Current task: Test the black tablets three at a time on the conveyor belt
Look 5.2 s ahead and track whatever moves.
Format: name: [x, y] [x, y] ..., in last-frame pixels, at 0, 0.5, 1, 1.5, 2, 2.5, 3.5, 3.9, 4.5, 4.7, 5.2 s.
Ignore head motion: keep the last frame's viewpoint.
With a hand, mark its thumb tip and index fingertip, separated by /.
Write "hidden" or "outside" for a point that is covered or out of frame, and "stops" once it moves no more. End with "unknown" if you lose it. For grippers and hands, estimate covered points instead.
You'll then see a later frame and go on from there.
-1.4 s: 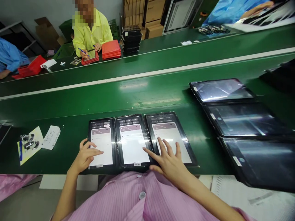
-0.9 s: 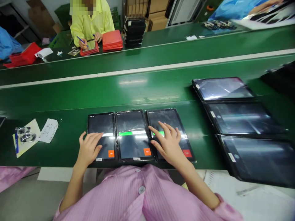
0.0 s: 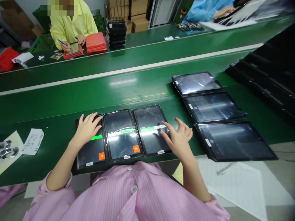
left hand: [100, 125]/[102, 117] [102, 124]/[101, 116] [103, 124]/[100, 115] [103, 122]/[101, 118] [120, 119]/[119, 109] [127, 124]/[133, 119] [75, 157]/[73, 153] [76, 162]/[75, 160] [72, 160]/[72, 157] [76, 157]/[72, 150] [116, 163]/[109, 147]
right hand: [160, 131]/[161, 124] [166, 117]/[164, 115] [164, 118]/[164, 116] [164, 118]/[163, 114] [165, 118]/[163, 113] [166, 118]/[163, 113] [165, 118]/[163, 113] [161, 127]/[164, 119] [142, 143]/[146, 123] [141, 142]/[146, 124] [143, 155]/[141, 146]

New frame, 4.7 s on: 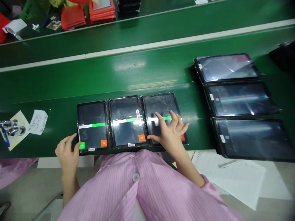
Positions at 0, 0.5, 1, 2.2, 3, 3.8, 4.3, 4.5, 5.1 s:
left hand: [81, 141]/[77, 134] [120, 149]/[114, 135] [118, 148]/[116, 136] [110, 149]/[105, 140] [88, 149]/[80, 151] [106, 104]/[107, 101] stops
right hand: [148, 131]/[156, 113] [148, 144]/[147, 135] [149, 144]/[147, 135] [152, 144]/[159, 139] [151, 145]/[161, 142] [178, 100]/[175, 98] [177, 102]/[176, 100] [177, 102]/[176, 100] [177, 102]/[180, 97]

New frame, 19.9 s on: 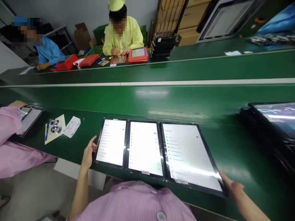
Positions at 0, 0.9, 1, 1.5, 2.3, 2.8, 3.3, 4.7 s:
left hand: [91, 144]/[95, 136] [135, 167]/[130, 150] [137, 170]/[133, 150] [135, 166]/[129, 148] [101, 156]/[97, 144] [116, 154]/[117, 146] [138, 156]/[143, 150] [101, 145]/[101, 142]
right hand: [227, 174]/[203, 170] [179, 170]/[173, 160] [192, 171]/[184, 160] [190, 173]/[182, 160] [192, 167]/[191, 155] [186, 162]/[189, 150] [195, 164]/[199, 154] [187, 160]/[188, 150]

